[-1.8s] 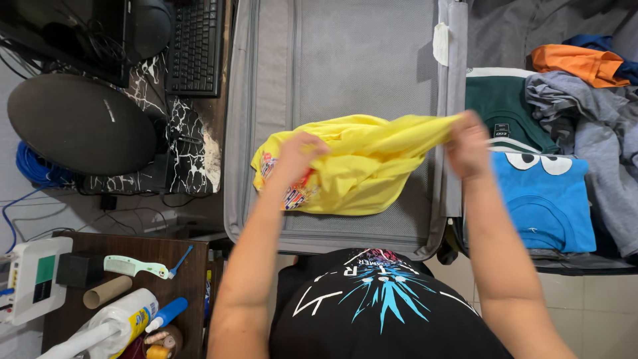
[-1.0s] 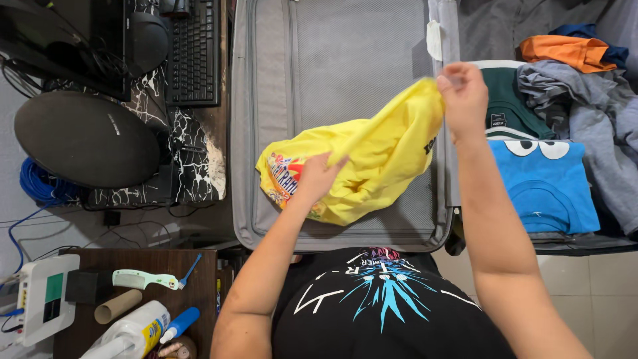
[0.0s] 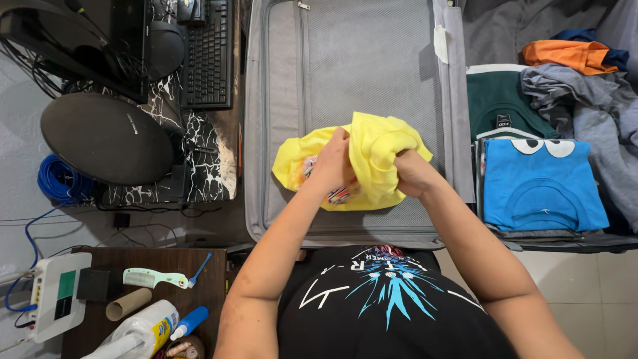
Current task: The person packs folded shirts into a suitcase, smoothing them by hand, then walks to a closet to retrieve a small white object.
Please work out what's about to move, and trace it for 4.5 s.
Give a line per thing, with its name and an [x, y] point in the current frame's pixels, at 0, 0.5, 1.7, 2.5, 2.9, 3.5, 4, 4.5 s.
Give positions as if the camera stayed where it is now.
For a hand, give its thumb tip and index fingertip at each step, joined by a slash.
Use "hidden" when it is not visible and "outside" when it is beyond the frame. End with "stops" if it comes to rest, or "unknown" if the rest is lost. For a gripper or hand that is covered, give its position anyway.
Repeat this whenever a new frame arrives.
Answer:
yellow printed T-shirt: [361, 160] [344, 75] [378, 128] [364, 132] [352, 138] [330, 126] [351, 172] [353, 190]
left hand: [363, 165]/[359, 142] [220, 51]/[236, 63] [327, 147]/[327, 141] [354, 181]/[356, 161] [332, 173]/[339, 148] [201, 162]/[191, 155] [273, 225]/[266, 205] [296, 137]/[276, 142]
right hand: [376, 154]/[368, 141] [589, 17]/outside [382, 155]/[368, 151] [368, 144]/[346, 146] [333, 150]/[315, 147] [369, 75]/[366, 66] [377, 133]/[372, 127] [332, 145]/[320, 132]

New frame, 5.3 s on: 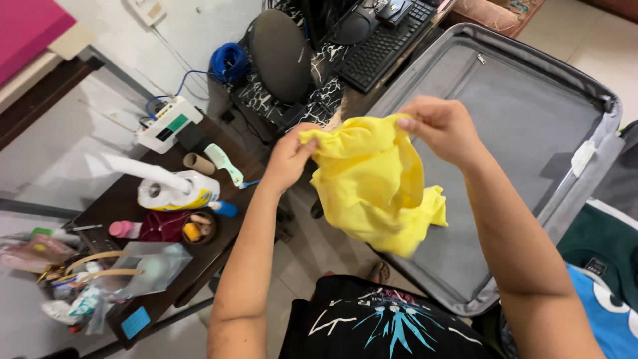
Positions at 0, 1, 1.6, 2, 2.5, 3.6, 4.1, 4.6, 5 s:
yellow printed T-shirt: [374, 182] [386, 189] [394, 192] [422, 173] [418, 214] [455, 192] [463, 187] [448, 220] [338, 330]
left hand: [320, 143]/[325, 131] [317, 158]/[306, 156] [291, 147]/[295, 147] [330, 159]/[335, 155] [331, 199]/[323, 195] [329, 196]/[339, 190] [379, 208]/[374, 184] [328, 218]/[322, 214] [181, 352]/[167, 352]
right hand: [400, 124]/[396, 122] [463, 171]/[459, 162] [521, 197]/[522, 189] [580, 162]/[589, 158] [571, 263]/[571, 269] [491, 319]/[500, 326] [428, 255]/[431, 244] [509, 295]/[490, 280] outside

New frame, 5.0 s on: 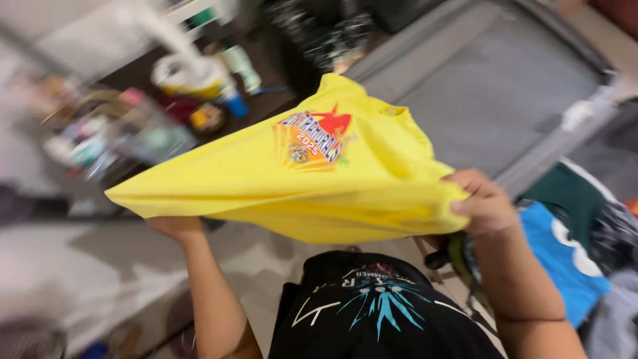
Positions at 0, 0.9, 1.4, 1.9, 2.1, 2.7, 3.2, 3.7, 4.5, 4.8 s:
yellow printed T-shirt: [329, 175] [175, 277] [208, 271] [221, 253] [215, 256] [211, 267] [211, 269] [224, 298] [486, 211] [512, 158]
left hand: [178, 181]/[165, 178] [49, 329]/[39, 319] [81, 320]/[97, 306] [94, 313]/[81, 305] [78, 304]/[67, 300] [63, 300]/[54, 297] [60, 299]/[48, 295] [218, 282]/[215, 275] [290, 172]/[297, 164] [365, 28]/[370, 18]
right hand: [457, 208]/[445, 208] [296, 185]/[280, 183] [328, 172]/[315, 167] [342, 171]/[334, 161] [333, 185]/[337, 172] [341, 181]/[343, 178] [346, 190]/[350, 187] [238, 300]/[231, 275] outside outside

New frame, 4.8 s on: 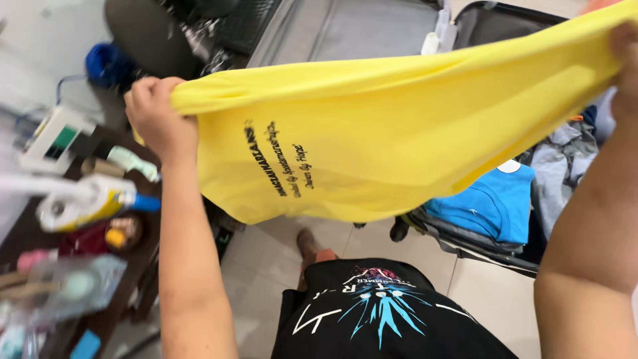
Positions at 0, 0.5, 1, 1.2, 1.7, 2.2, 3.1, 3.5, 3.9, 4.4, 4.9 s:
yellow printed T-shirt: [379, 135] [371, 118] [353, 104] [353, 100] [369, 98] [366, 109] [363, 111] [366, 89] [368, 85] [391, 118] [392, 120]
left hand: [184, 99]/[180, 91] [284, 18]/[288, 5] [345, 102]/[350, 80] [350, 166]/[361, 151] [336, 167]/[333, 138] [307, 168]/[304, 146] [252, 179]/[233, 170] [237, 90]/[250, 93] [271, 106]/[261, 84] [272, 137]/[270, 115] [282, 136]/[287, 129]
right hand: [608, 43]/[597, 37] [529, 69]/[527, 63] [472, 134]/[476, 136] [431, 170]/[440, 181] [486, 145]/[492, 153] [469, 205]/[465, 198] [478, 205]/[472, 197] [493, 147]/[490, 147] [471, 144]/[479, 138] [502, 176]/[509, 169] [510, 171]/[513, 167]

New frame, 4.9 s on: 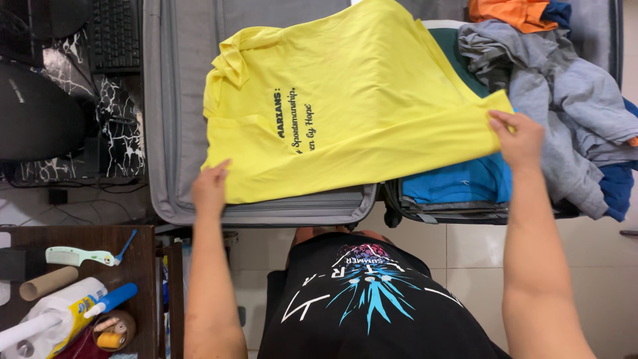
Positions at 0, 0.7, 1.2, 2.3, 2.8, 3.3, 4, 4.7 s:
left hand: [227, 173]/[228, 161] [236, 182]/[222, 184] [232, 186]/[214, 151] [228, 162]/[229, 139] [219, 159]/[230, 153] [236, 175]/[232, 164] [235, 170]/[220, 170] [223, 166]/[213, 163]
right hand: [492, 125]/[493, 119] [390, 139]/[392, 125] [270, 140]/[274, 125] [293, 174]/[285, 173] [300, 183]/[296, 176] [408, 142]/[402, 133] [494, 149]/[498, 138] [486, 141]/[496, 149]

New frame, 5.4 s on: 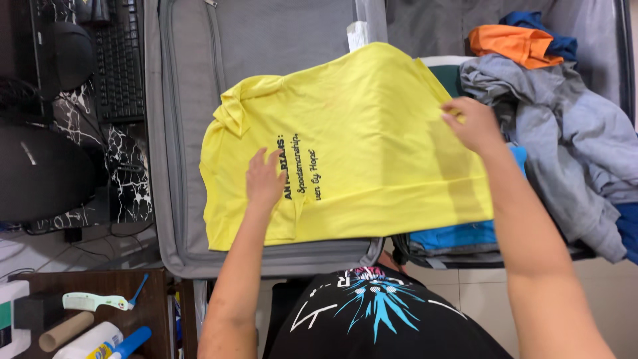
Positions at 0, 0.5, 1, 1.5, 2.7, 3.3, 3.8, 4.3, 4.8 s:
yellow printed T-shirt: [349, 155] [344, 162] [356, 156] [361, 178] [366, 174] [365, 176] [357, 169] [345, 175] [335, 177]
left hand: [282, 174]/[274, 150] [264, 113]/[256, 83] [239, 101]/[236, 83] [236, 173]/[243, 159] [193, 142]/[207, 149] [216, 146]/[220, 145] [244, 190]/[219, 174] [242, 206]/[237, 199] [226, 219]/[223, 192]
right hand: [444, 118]/[446, 108] [424, 65]/[426, 62] [480, 48]/[480, 47] [485, 139]/[491, 130] [507, 134]/[507, 104] [494, 137]/[489, 106] [438, 128]/[442, 102] [257, 190]/[262, 180] [292, 194]/[284, 185]

